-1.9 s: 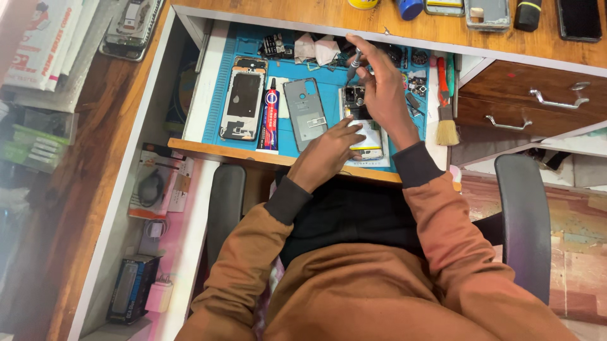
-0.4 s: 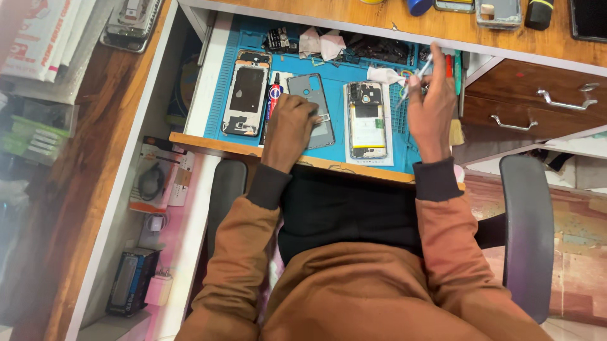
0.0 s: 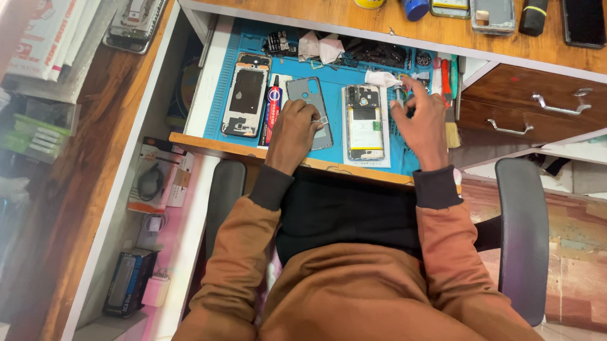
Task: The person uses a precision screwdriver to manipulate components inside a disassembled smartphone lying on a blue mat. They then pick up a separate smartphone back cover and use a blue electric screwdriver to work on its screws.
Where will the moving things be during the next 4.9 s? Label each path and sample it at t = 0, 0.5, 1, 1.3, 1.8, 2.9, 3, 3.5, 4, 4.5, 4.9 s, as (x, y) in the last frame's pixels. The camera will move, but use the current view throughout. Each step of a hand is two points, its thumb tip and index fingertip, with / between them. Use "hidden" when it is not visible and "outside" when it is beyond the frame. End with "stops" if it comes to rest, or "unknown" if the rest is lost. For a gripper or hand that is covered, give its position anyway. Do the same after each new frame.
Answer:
silver precision screwdriver: (399, 98) (397, 103) (395, 110) stops
gray smartphone back cover: (310, 108) (310, 108) (302, 111) (320, 105) (337, 95) (308, 113) (309, 112) (305, 107) (295, 105) (293, 105) (278, 104)
blue electric screwdriver: (414, 8) (414, 8) (414, 8) (414, 8) (414, 8) hidden hidden (374, 153) (354, 194) (353, 192) (365, 186)
small silver metal phone part: (321, 121) (284, 96) hidden hidden hidden hidden hidden hidden hidden hidden hidden
left hand: (322, 124)/(317, 118) (282, 98)/(281, 89) (291, 113)/(289, 110) (290, 104)/(289, 101) (314, 120)/(308, 118) (310, 92)/(332, 83) (308, 91)/(334, 83) (296, 86)/(331, 78) (284, 83)/(319, 83) (287, 84)/(313, 86) (265, 82)/(295, 80)
right hand: (394, 105)/(402, 79) (391, 98)/(400, 83) (302, 139)/(328, 119) (315, 128)/(339, 124) (342, 107)/(353, 102) outside outside (387, 132)/(355, 121) (348, 184)/(338, 163) (346, 180)/(338, 164) (361, 169)/(350, 159)

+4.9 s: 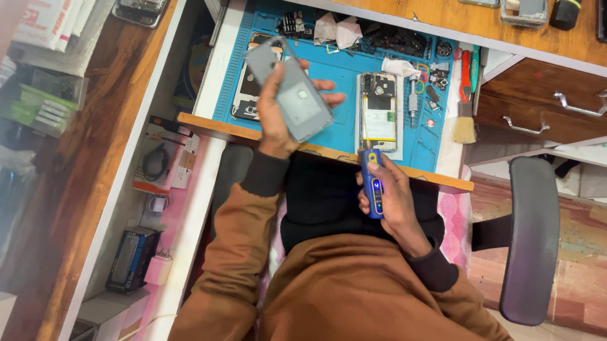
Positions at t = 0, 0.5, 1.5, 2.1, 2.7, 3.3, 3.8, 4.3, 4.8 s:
gray smartphone back cover: (288, 90) (304, 84) (296, 78) (302, 80) (309, 78) (313, 79) (311, 82) (306, 84) (313, 86)
blue electric screwdriver: (374, 181) (368, 184) (361, 191) (362, 188) (367, 183) (372, 179) (378, 172) (385, 169) (387, 166)
left hand: (276, 66)/(307, 66) (327, 101)/(323, 56) (316, 110)/(330, 84) (322, 114)/(334, 86) (348, 113)/(341, 90) (350, 117)/(343, 96) (351, 116)/(345, 95) (352, 114)/(345, 93) (360, 114)/(365, 87)
right hand: (371, 163)/(360, 152) (370, 170)/(351, 150) (357, 177)/(343, 161) (358, 172)/(346, 159) (360, 172)/(356, 153) (363, 173)/(363, 152) (368, 174)/(371, 151) (374, 173)/(378, 147) (374, 169)/(379, 144)

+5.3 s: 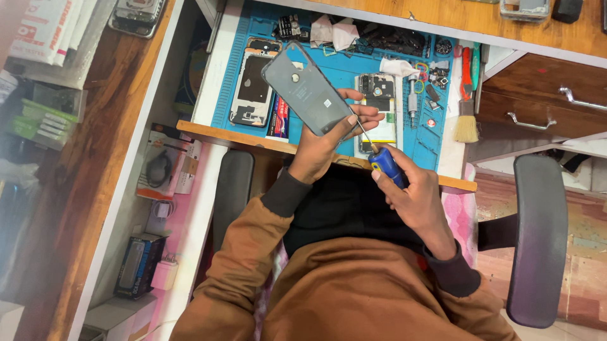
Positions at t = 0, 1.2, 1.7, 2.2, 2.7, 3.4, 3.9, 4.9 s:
blue electric screwdriver: (387, 169) (392, 166) (398, 167) (389, 183) stops
left hand: (356, 116)/(358, 95) (355, 117)/(356, 97) (356, 118)/(358, 96) (357, 116)/(359, 95) (369, 138)/(361, 108) (370, 144)/(363, 109) (357, 128)/(362, 99) (348, 117)/(346, 102)
right hand: (374, 174)/(379, 147) (380, 172)/(386, 143) (384, 173)/(390, 146) (384, 172)/(371, 158) (389, 167)/(369, 153) (385, 165)/(369, 154) (385, 172)/(376, 156) (381, 173)/(375, 153)

